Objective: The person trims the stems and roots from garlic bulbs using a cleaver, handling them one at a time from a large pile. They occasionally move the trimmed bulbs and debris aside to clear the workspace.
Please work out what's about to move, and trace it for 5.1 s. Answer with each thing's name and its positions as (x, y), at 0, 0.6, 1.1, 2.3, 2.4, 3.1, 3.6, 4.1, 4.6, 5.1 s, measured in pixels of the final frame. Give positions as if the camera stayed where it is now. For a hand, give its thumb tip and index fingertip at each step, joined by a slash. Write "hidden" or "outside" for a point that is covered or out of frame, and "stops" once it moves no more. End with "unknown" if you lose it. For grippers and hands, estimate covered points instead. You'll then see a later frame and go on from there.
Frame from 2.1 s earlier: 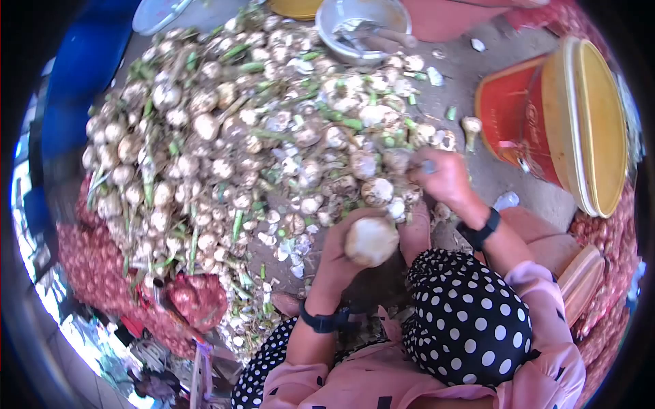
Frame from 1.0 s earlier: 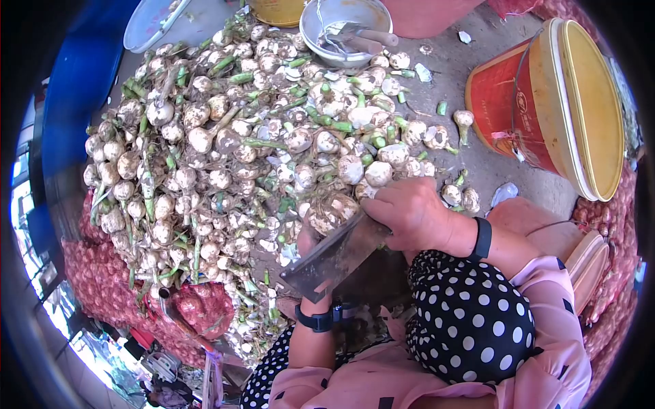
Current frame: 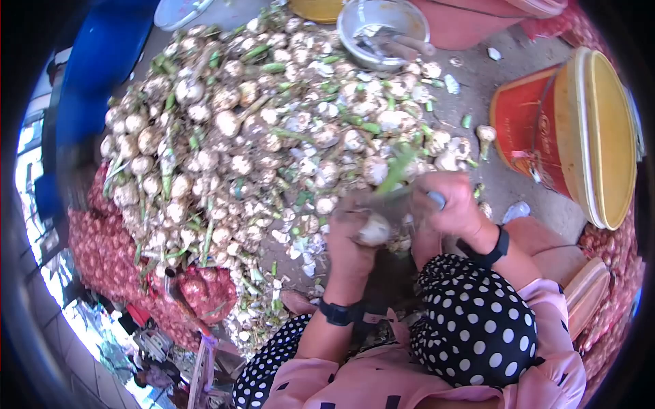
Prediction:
steel cleaver with blue handle: (394, 201) (435, 132) (395, 167) (410, 169) (383, 206) (423, 146) (357, 241) (430, 137) (382, 212) (425, 138)
mottled garlic bulb with green stem: (372, 229) (395, 134) stops
small garlic bulb with pale stem: hidden hidden (292, 174) (392, 212) (375, 229) hidden hidden hidden hidden hidden
dirty round garlic bulb: hidden hidden hidden hidden hidden (226, 163) (357, 208) (387, 238) (375, 186) (365, 151)
left hand: (366, 218)/(371, 190) (281, 175)/(265, 178) (307, 178)/(278, 169) (374, 209)/(366, 181) (372, 216)/(378, 203) (237, 163)/(209, 172) (370, 217)/(353, 193) (393, 239)/(394, 211) (378, 217)/(373, 199) (249, 181)/(230, 167)
right hand: (412, 195)/(414, 187) (424, 177)/(426, 169) (403, 201)/(404, 189) (403, 205)/(404, 196) (406, 205)/(405, 194) (417, 181)/(417, 178) (410, 222)/(414, 211) (429, 179)/(433, 176) (415, 201)/(413, 194) (427, 169)/(428, 166)

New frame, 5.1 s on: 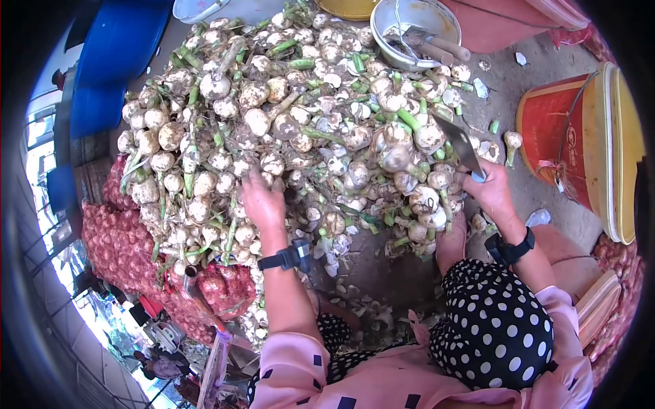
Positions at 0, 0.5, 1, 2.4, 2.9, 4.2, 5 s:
steel cleaver with blue handle: (460, 145) (396, 247) (488, 143) (413, 206) (431, 182) (395, 244) (437, 174)
white garlic bulb with green stem: hidden (390, 219) (420, 215) hidden hidden hidden hidden
garlic bulb with dark green leaf: hidden hidden hidden (326, 226) (386, 226) (392, 210) (395, 223)
left hand: (277, 181)/(257, 166) (387, 230)/(386, 208) (443, 238)/(414, 174) (333, 227)/(320, 209) (399, 238)/(380, 199) (421, 219)/(388, 183) (411, 238)/(391, 199)
right hand: (461, 177)/(462, 173) (441, 224)/(444, 220) (448, 203)/(447, 199) (440, 213)/(438, 207) (450, 201)/(455, 197) (447, 231)/(451, 216) (467, 178)/(473, 180)

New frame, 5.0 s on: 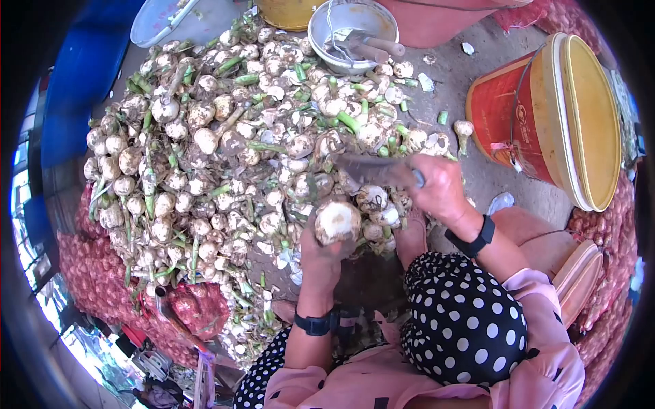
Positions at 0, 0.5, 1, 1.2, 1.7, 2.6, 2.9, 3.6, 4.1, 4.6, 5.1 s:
steel cleaver with blue handle: (377, 171) (413, 123) (329, 268) (333, 263) (368, 166) (337, 234) (422, 123) (327, 245) (345, 248) (364, 152) (346, 212)
large garlic bulb: hidden (271, 225) (327, 223) (327, 223) (333, 257) (336, 220) (370, 194) (378, 160) stops
white garlic bulb with green stem: hidden hidden hidden hidden hidden hidden hidden (322, 216) (337, 221) (344, 236) (350, 236)
left hand: (352, 235)/(331, 200) (278, 233)/(255, 232) (331, 238)/(318, 206) (336, 242)/(327, 215) (291, 250)/(318, 224) (352, 220)/(348, 205) (359, 219)/(314, 178) (319, 237)/(306, 217) (344, 242)/(337, 226) (341, 238)/(335, 210) (352, 229)/(345, 203)
right hand: (409, 170)/(415, 171) (407, 166)/(406, 159) (380, 241)/(376, 226) (389, 237)/(375, 217) (395, 182)/(397, 182) (381, 212)/(383, 206) (418, 166)/(416, 163) (376, 222)/(377, 213) (392, 223)/(393, 210) (375, 201)/(382, 201) (379, 196)/(377, 190)

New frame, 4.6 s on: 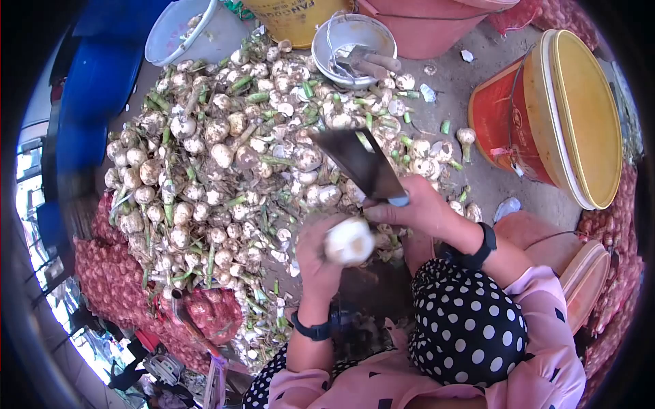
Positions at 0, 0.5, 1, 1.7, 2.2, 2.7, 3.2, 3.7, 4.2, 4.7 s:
steel cleaver with blue handle: (362, 164) (349, 219) (420, 126) (334, 260) (341, 262) (336, 260) (338, 264) (388, 132) (417, 133) (419, 154)
white garlic bulb with green stem: (349, 242) (357, 242) (364, 99) (337, 117) stops
muddy garlic bulb with long stem: hidden hidden hidden (332, 226) (336, 232) (330, 227) (332, 226) (362, 216) (339, 223) hidden
left hand: (342, 242)/(336, 217) (354, 234)/(347, 211) (269, 234)/(243, 238) (344, 256)/(339, 236) (343, 255)/(341, 237) (340, 236)/(325, 213) (340, 238)/(329, 212) (335, 216)/(311, 189) (337, 215)/(310, 183) (279, 215)/(266, 213)
right hand: (373, 208)/(380, 208) (378, 204)/(376, 198) (406, 172)/(407, 167) (384, 234)/(383, 224) (391, 234)/(388, 220) (379, 235)/(381, 222) (382, 228)/(380, 216) (375, 199)/(371, 194) (422, 174)/(419, 166) (404, 188)/(401, 172)

